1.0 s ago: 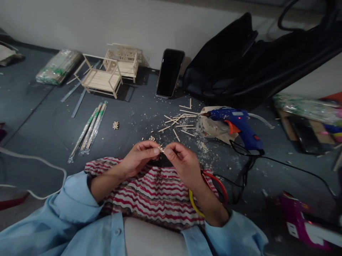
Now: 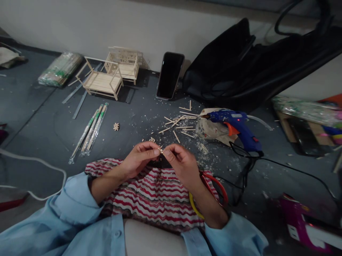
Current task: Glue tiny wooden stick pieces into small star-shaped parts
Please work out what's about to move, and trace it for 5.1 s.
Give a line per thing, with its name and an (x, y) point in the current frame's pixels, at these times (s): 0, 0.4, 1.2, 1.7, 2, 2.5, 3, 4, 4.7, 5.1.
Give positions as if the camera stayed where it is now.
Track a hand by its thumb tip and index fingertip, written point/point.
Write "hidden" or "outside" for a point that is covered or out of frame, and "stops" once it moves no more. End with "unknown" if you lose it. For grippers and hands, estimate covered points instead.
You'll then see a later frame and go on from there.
small wooden star-shaped part: (161, 150) (159, 147) (161, 149) (160, 149) (152, 139) (115, 112) (117, 111) (133, 122) (153, 140) (154, 141)
left hand: (161, 151)/(160, 151) (159, 146)/(158, 149) (159, 150)/(159, 150) (159, 150)/(159, 150) (151, 140)/(152, 141) (115, 110)/(119, 114) (116, 110)/(118, 111) (133, 120)/(134, 123) (153, 139)/(152, 144) (154, 141)/(152, 145)
right hand: (164, 149)/(164, 156) (167, 146)/(166, 153) (164, 151)/(163, 153) (164, 150)/(163, 153) (173, 146)/(170, 147) (160, 148)/(158, 151) (152, 150)/(149, 149) (153, 145)/(154, 145) (165, 144)/(165, 145) (164, 144)/(165, 141)

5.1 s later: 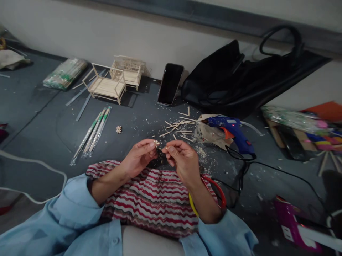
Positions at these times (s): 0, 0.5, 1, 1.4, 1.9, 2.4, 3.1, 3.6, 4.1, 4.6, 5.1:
small wooden star-shaped part: (157, 143) (157, 143) (157, 144) (157, 144) (157, 144) (156, 145) (159, 147) stops
left hand: (157, 143)/(155, 147) (156, 143)/(156, 144) (157, 144)/(157, 145) (157, 144)/(156, 147) (156, 145)/(154, 148) (156, 145)/(155, 146) (158, 149)/(157, 149) (158, 149)/(158, 149) (159, 150)/(159, 149) (159, 149)/(159, 152) (160, 150)/(161, 151)
right hand: (166, 146)/(167, 144) (164, 147)/(164, 145) (166, 147)/(167, 141) (168, 146)/(165, 143) (164, 146)/(162, 143) (164, 147)/(165, 143) (166, 150)/(165, 148) (168, 153)/(164, 151) (168, 154)/(162, 153) (166, 153)/(162, 150) (166, 153)/(162, 151)

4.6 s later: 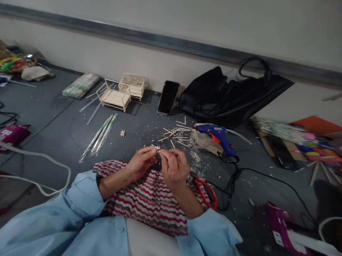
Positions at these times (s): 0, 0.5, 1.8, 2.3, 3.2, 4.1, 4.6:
small wooden star-shaped part: (157, 148) (158, 150) (158, 149) (159, 150) (165, 140) (165, 144) (164, 145)
left hand: (157, 150)/(157, 153) (158, 151)/(158, 153) (156, 151)/(156, 148) (157, 152)/(156, 150) (163, 140)/(162, 144) (163, 144)/(163, 144) (163, 145)/(163, 145)
right hand: (163, 154)/(159, 150) (163, 153)/(159, 151) (162, 152)/(160, 153) (162, 153)/(160, 155) (174, 149)/(171, 145) (169, 150)/(168, 145) (168, 149)/(167, 146)

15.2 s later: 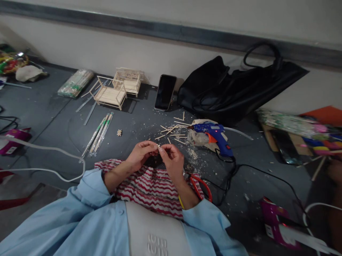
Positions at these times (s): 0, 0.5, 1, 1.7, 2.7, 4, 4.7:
left hand: (159, 146)/(157, 147) (159, 148)/(157, 149) (159, 146)/(158, 148) (157, 144)/(157, 145) (157, 146)/(157, 145) (161, 153)/(162, 143) (159, 150)/(159, 143)

